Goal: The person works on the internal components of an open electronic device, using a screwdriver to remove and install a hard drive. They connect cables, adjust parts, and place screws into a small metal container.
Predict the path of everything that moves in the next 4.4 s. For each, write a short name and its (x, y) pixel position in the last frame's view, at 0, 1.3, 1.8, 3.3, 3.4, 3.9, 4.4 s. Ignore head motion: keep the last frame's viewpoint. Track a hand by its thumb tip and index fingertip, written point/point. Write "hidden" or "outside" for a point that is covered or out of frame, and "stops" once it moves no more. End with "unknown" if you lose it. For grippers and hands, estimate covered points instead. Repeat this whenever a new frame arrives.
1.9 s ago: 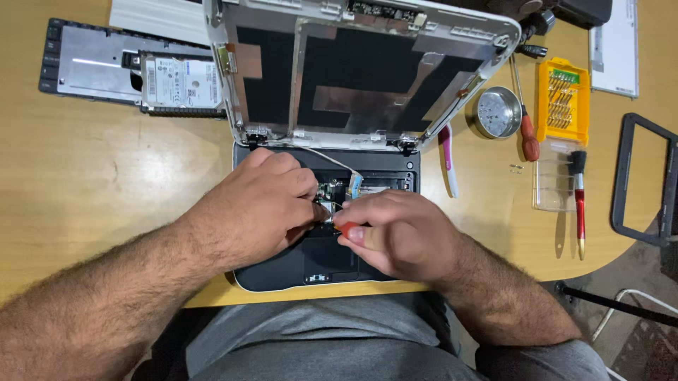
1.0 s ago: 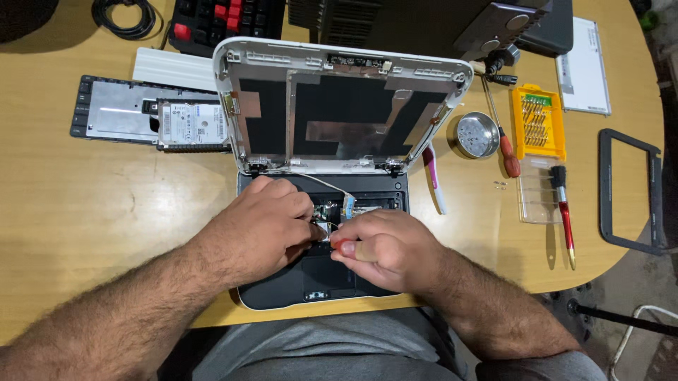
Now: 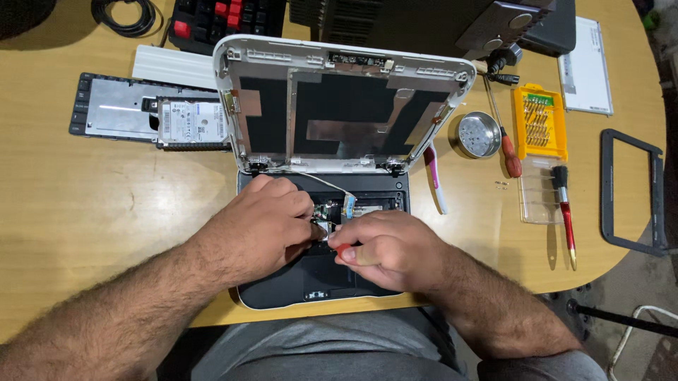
left hand: (304, 237)/(305, 241) (303, 244)/(297, 255) (304, 245)/(307, 254) (310, 244)/(313, 241) (306, 243)/(310, 245) (311, 243)/(313, 248) (308, 229)/(306, 241)
right hand: (338, 261)/(346, 255) (339, 243)/(344, 244) (339, 241)/(346, 240) (344, 233)/(359, 239) (345, 232)/(360, 238) (342, 235)/(355, 236) (342, 237)/(361, 238)

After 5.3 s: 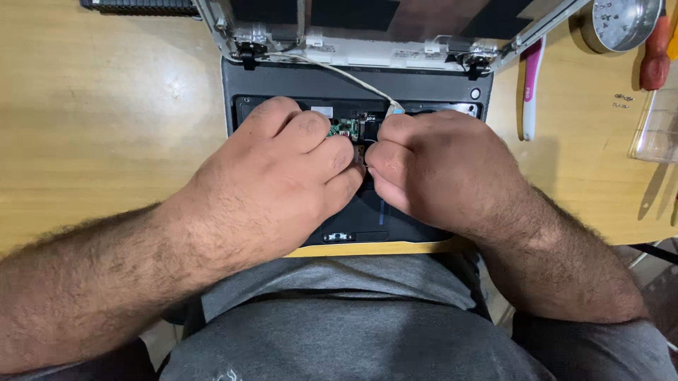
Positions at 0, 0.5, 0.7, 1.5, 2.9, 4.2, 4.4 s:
small orange and red screwdriver: hidden hidden hidden hidden (405, 149) (462, 144) (444, 148)
left hand: (322, 165)/(331, 177) (326, 170)/(336, 181) (330, 171)/(343, 177) (326, 148)/(328, 145) (355, 140)/(331, 133) (342, 132)/(323, 137) (334, 134)/(317, 139)
right hand: (376, 159)/(400, 171) (374, 155)/(401, 170) (376, 158)/(396, 170) (387, 158)/(400, 170) (384, 148)/(382, 133) (425, 131)/(419, 127) (418, 138)/(415, 133)

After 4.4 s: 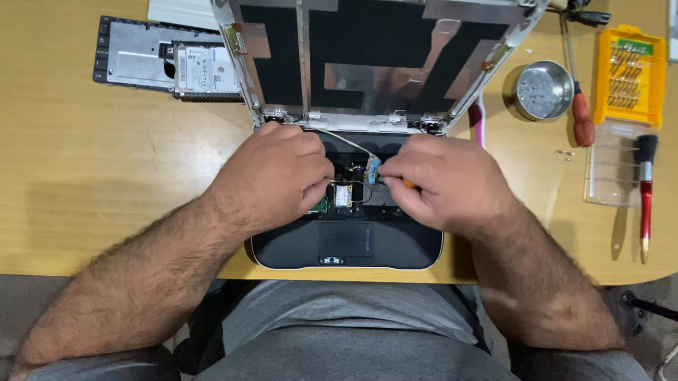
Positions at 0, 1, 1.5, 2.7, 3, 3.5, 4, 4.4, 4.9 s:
small orange and red screwdriver: (408, 183) (374, 196) (374, 197) (505, 211) (477, 230) (478, 221) (476, 226) (479, 240) hidden
hard drive in caddy: (208, 70) (208, 70) (208, 70) (208, 70) (208, 70) (216, 71) (182, 63) (191, 117) (368, 217)
left hand: (329, 174)/(318, 178) (329, 180)/(322, 180) (336, 185)/(329, 177) (85, 56)/(84, 40) (205, 106)/(190, 44) (211, 106)/(208, 43) (188, 102)/(159, 33) (200, 163)/(152, 104) (357, 257)/(347, 204)
right hand: (387, 175)/(387, 173) (365, 195)/(350, 171) (367, 199)/(351, 173) (497, 255)/(500, 238) (471, 262)/(471, 255) (464, 250)/(462, 245) (466, 250)/(465, 243) (471, 282)/(484, 258) (371, 265)/(402, 189)

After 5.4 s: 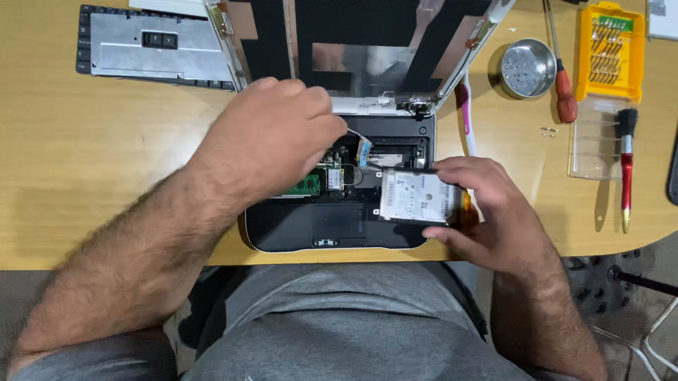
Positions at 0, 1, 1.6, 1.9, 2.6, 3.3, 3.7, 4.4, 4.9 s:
hard drive in caddy: (424, 197) (412, 180) (405, 168) (405, 169) (406, 171) (388, 169) (385, 171) (463, 154) (404, 195)
grey display cable with blue-tabbed connector: (363, 151) (344, 112) (370, 150) (370, 152) (379, 154) (370, 153) stops
left hand: (317, 147)/(329, 135) (332, 106)/(329, 103) (346, 159)/(345, 149) (350, 161)/(345, 147) (361, 157)/(355, 150) (343, 156)/(347, 155) (342, 159)/(344, 157) (339, 157)/(342, 159) (338, 155)/(341, 151)
right hand: (425, 236)/(439, 175) (414, 217)/(430, 185) (410, 201)/(417, 175) (409, 196)/(416, 172) (412, 202)/(414, 173) (391, 199)/(391, 169) (401, 204)/(399, 144) (485, 143)/(532, 92) (381, 205)/(421, 173)

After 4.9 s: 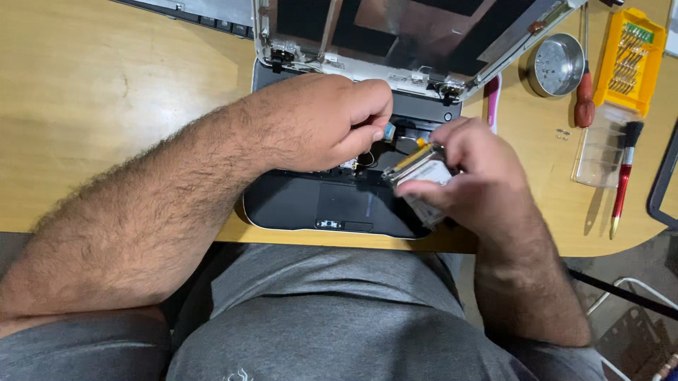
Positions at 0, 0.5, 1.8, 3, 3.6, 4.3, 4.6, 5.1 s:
hard drive in caddy: (426, 184) (415, 181) (405, 156) (401, 155) stops
left hand: (370, 132)/(373, 127) (368, 129)/(368, 128) (365, 131)/(368, 130) (362, 131)/(368, 126) (362, 125)/(364, 123) (332, 134)/(328, 137) (338, 142)/(337, 136) (331, 137)/(343, 130)
right hand: (401, 192)/(450, 163) (404, 228)/(419, 168) (417, 189)/(398, 150) (417, 186)/(407, 145) (413, 192)/(405, 149) (431, 178)/(423, 147) (432, 178)/(422, 147) (433, 180)/(432, 140)

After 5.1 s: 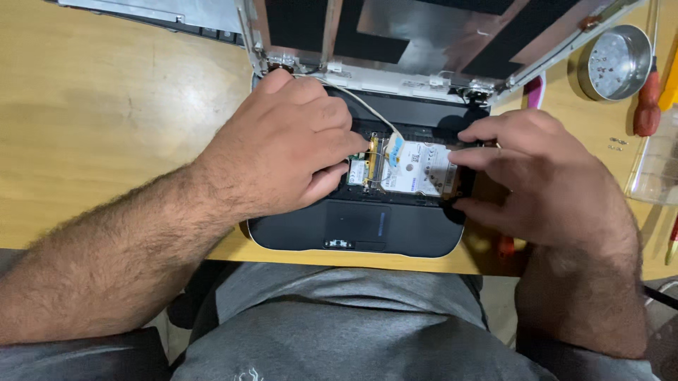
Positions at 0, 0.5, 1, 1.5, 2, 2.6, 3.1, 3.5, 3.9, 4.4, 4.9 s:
left hand: (340, 154)/(353, 148) (341, 176)/(357, 142) (341, 177)/(352, 141) (345, 176)/(351, 140) (345, 175)/(349, 141) (363, 221)/(398, 179) (366, 236)/(382, 182) (204, 26)/outside (259, 79)/(218, 91) (282, 97)/(258, 108) (170, 13)/outside
right hand: (455, 197)/(456, 156) (458, 188)/(452, 164) (464, 185)/(472, 126) (454, 178)/(463, 140) (456, 187)/(463, 140) (453, 192)/(452, 159) (443, 192)/(444, 166) (447, 189)/(450, 167) (454, 187)/(474, 146) (480, 184)/(490, 156) (489, 184)/(502, 156)

